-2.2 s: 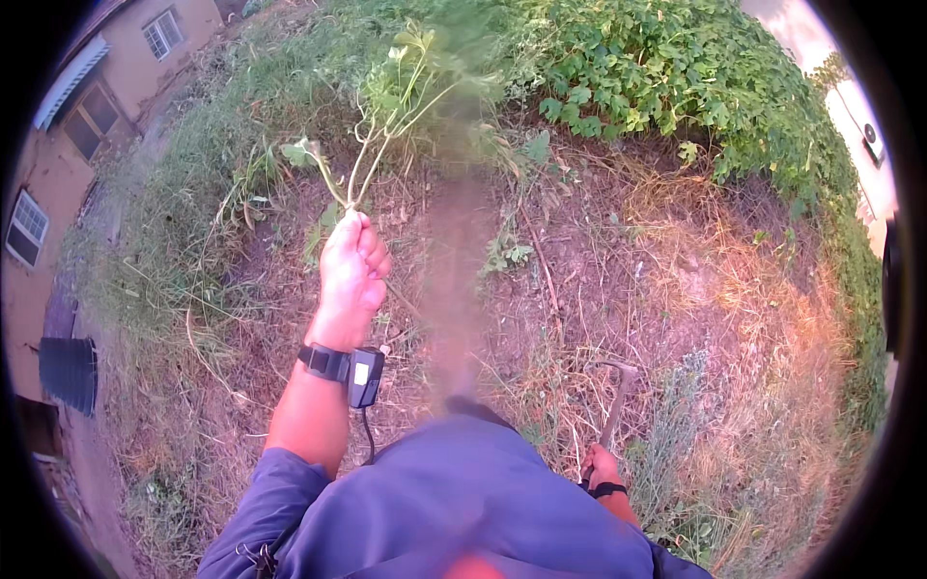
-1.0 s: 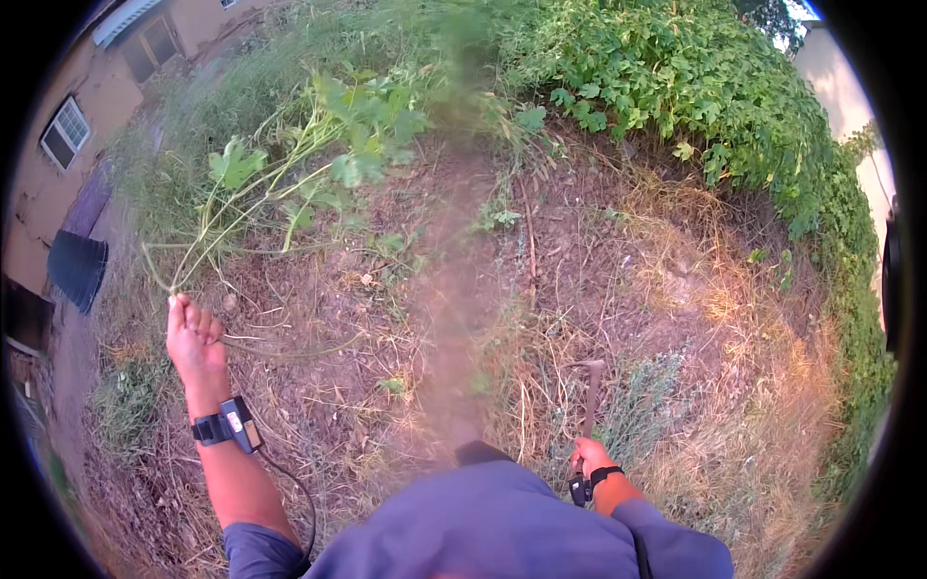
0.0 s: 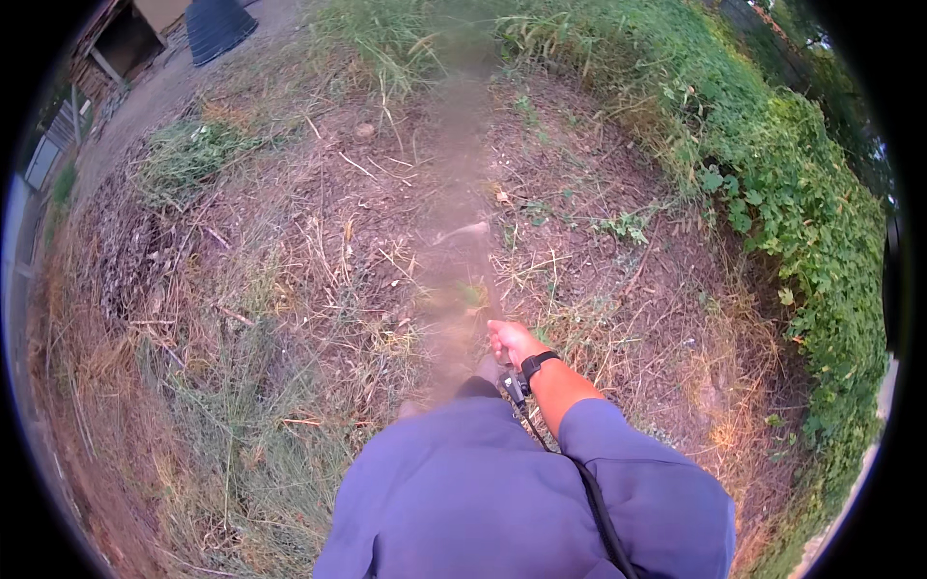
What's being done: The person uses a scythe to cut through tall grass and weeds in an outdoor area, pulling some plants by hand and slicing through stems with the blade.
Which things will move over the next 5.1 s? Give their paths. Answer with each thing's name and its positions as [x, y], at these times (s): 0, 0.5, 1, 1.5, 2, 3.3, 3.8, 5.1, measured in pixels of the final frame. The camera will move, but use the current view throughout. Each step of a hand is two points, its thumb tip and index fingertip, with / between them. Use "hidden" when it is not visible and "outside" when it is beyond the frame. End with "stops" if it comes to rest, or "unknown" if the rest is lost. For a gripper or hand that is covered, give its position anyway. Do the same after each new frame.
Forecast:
long-handled sickle: [482, 271] [601, 339] [632, 319] [652, 219] [669, 194] [679, 172] [686, 205] [673, 236]
left hand: [219, 563]/[214, 568] [291, 322]/[282, 318] [408, 168]/[399, 169] [526, 61]/[520, 65] [646, 31]/[641, 34] [672, 38]/[673, 42] [682, 37]/[683, 40] [666, 53]/[664, 57]
right hand: [492, 324]/[492, 332] [594, 381]/[593, 389] [610, 347]/[608, 351] [634, 241]/[635, 242] [655, 203]/[653, 203] [663, 162]/[662, 159] [667, 201]/[666, 199] [648, 240]/[647, 239]

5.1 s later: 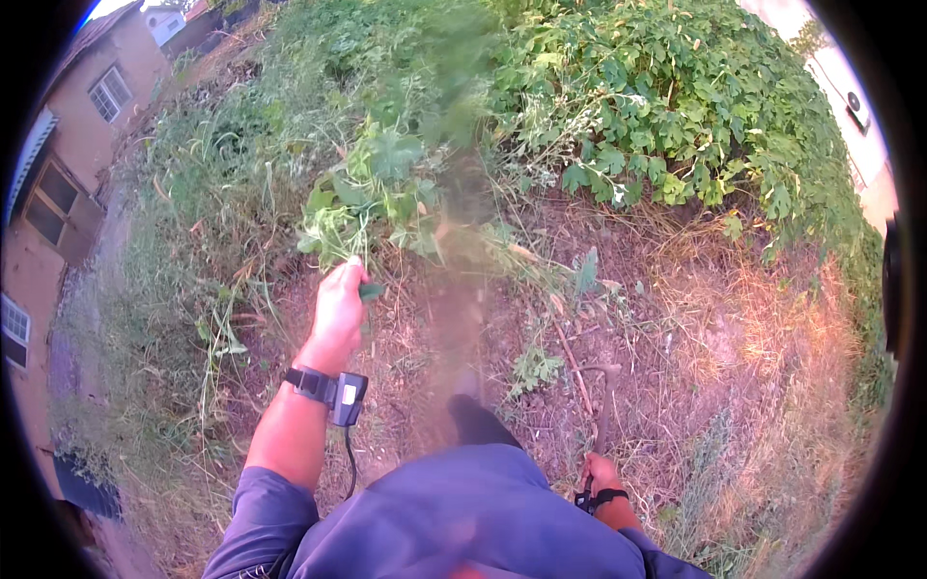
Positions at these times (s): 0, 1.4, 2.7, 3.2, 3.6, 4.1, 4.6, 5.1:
long-handled sickle: [604, 405] [630, 463] [512, 475] [567, 400] [558, 269] [531, 201] [523, 205] [522, 199]
clump of broad-leaved vine: [365, 200] [424, 411] hidden hidden hidden hidden hidden hidden
left hand: [357, 263]/[364, 284] [436, 466]/[446, 482] outside [326, 526]/[327, 522] [320, 323]/[322, 321] [385, 130]/[383, 130] [411, 144]/[386, 143] [402, 168]/[395, 173]
right hand: [588, 453]/[588, 462] [623, 502]/[625, 509] [542, 510]/[549, 513] [602, 457]/[607, 462] [578, 370]/[583, 381] [541, 277]/[546, 288] [537, 256]/[542, 263] [539, 247]/[544, 253]

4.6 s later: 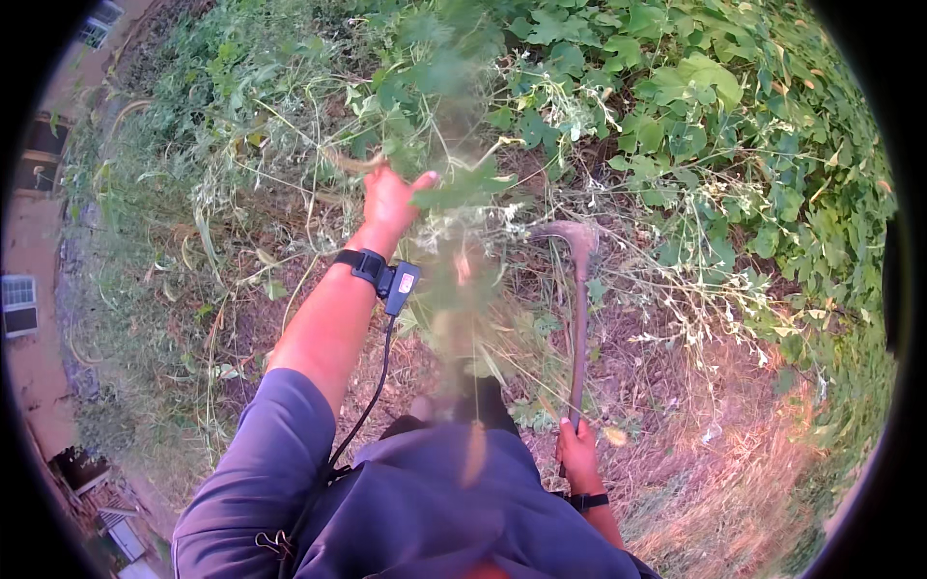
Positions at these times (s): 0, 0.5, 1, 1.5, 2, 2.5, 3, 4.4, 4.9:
long-handled sickle: [581, 316] [584, 299] [657, 220] [430, 89] [635, 355] [578, 316] [498, 262] [583, 394] [581, 395]
tangled vine bunch with yellow flower: [427, 152] [416, 177] [378, 174] [366, 173] [342, 271] [356, 313] [314, 378] [376, 341] [459, 233]
left hand: [428, 180]/[386, 163] [409, 219]/[401, 210] [333, 241]/[341, 221] [327, 251]/[335, 231] [296, 331]/[300, 324] [325, 365]/[320, 357] [297, 447]/[295, 447] [378, 386]/[379, 371] [477, 306]/[498, 283]
right hand: [565, 419]/[566, 431] [574, 406]/[575, 417] [614, 356]/[614, 365] [510, 172]/[524, 167] [632, 460]/[641, 461] [557, 445]/[565, 448] [511, 386]/[517, 393] [574, 500]/[580, 498] [581, 511]/[589, 514]

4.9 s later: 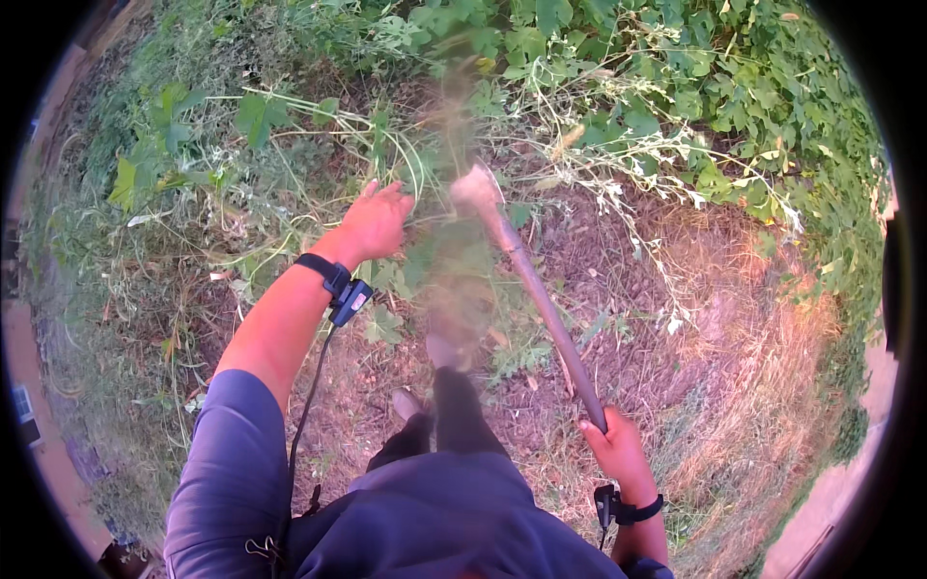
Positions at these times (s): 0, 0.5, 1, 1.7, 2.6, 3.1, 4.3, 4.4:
long-handled sickle: [535, 289] [558, 187] [512, 131] [591, 183] [199, 322] [362, 385] [486, 500] [480, 504]
tangled vine bunch with yellow flower: [355, 159] [339, 192] [332, 184] [203, 346] outside [308, 567] outside outside
left hand: [392, 225]/[408, 199] [390, 268]/[372, 267] [371, 250]/[353, 252] [205, 427]/[206, 425] outside outside outside outside
right hand: [585, 426]/[597, 428] [574, 317]/[583, 324] [535, 218]/[546, 219] [551, 334]/[558, 348] [300, 412]/[319, 417] [445, 458]/[458, 453] [525, 516]/[532, 513] [519, 520]/[526, 517]

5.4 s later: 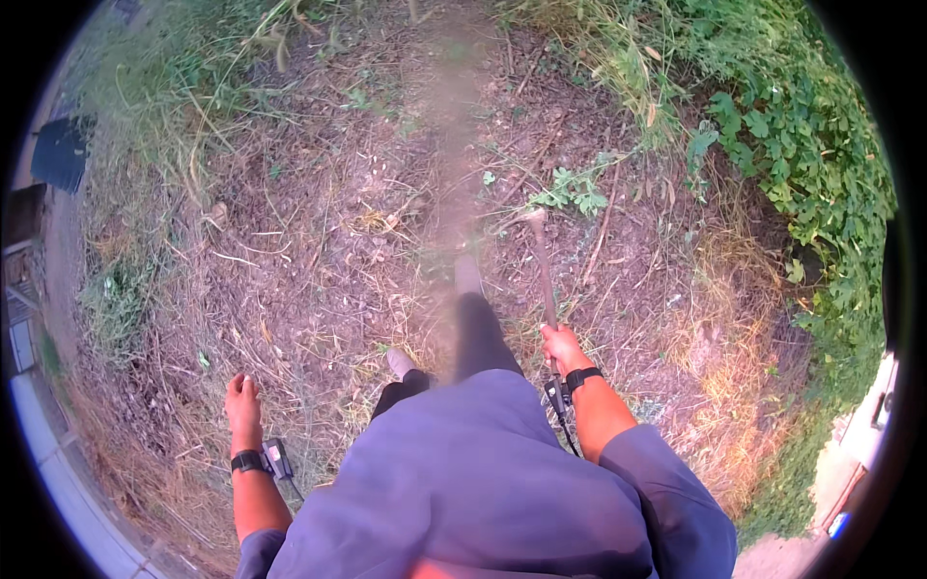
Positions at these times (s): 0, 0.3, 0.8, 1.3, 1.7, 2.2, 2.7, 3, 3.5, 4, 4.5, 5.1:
long-handled sickle: [545, 268] [568, 255] [512, 173] [458, 131] [485, 179] [617, 219] [585, 214] [566, 219] [553, 237] [656, 229] [681, 204] [692, 255]
long vine with pale lobed leaves: [572, 191] [572, 191] [572, 191] [572, 191] [572, 191] [577, 192] [555, 173] [532, 152] [521, 134] [409, 56] [397, 63] [446, 3]
left hand: [247, 381]/[243, 376] [286, 305]/[280, 302] [347, 180]/[344, 167] [380, 118]/[387, 100] [389, 139]/[384, 143] [384, 142]/[381, 139] [474, 103]/[473, 110] [546, 89]/[544, 89] [546, 107]/[541, 112] [409, 18]/[411, 23] [401, 36]/[405, 42] outside
right hand: [539, 322]/[541, 330] [562, 311]/[561, 321] [513, 232]/[517, 242] [452, 173]/[455, 190] [482, 232]/[480, 247] [587, 239]/[581, 244] [559, 277]/[557, 289] [545, 323]/[544, 337] [538, 363]/[537, 375] [604, 305]/[600, 318] [635, 271]/[629, 283] [641, 309]/[635, 319]

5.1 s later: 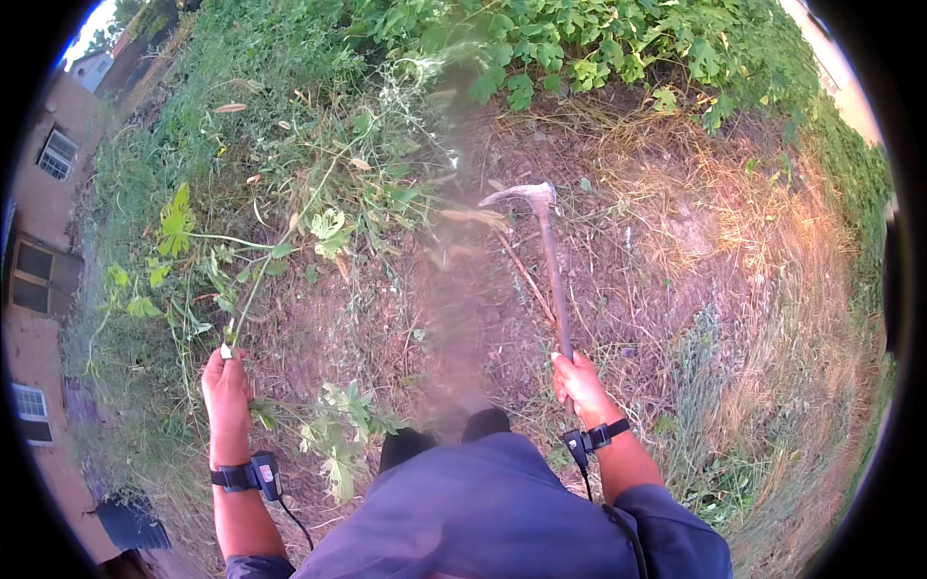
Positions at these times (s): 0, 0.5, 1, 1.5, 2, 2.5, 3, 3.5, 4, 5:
long-handled sickle: [553, 268] [593, 284] [582, 204] [509, 66] [472, 67] [564, 131] [633, 237] [622, 263] [630, 312] [507, 460]
long vine with pale lobed leaves: [253, 304] [188, 259] [190, 270] [164, 300] [159, 294] [157, 318] [198, 384] [206, 458] [271, 486] hidden
left hand: [233, 352]/[241, 357] [116, 287]/[133, 289] [131, 299]/[145, 295] [85, 401]/[81, 394] [89, 407]/[73, 390] [116, 403]/[118, 400] [167, 452]/[174, 449] [208, 542]/[215, 539] [291, 565]/[296, 557] unknown
right hand: [556, 356]/[559, 366] [579, 366]/[583, 378] [576, 285]/[578, 296] [511, 112]/[517, 120] [488, 106]/[494, 113] [568, 187]/[574, 195] [624, 300]/[628, 308] [615, 326]/[621, 334] [637, 369]/[641, 372] [533, 477]/[538, 481]

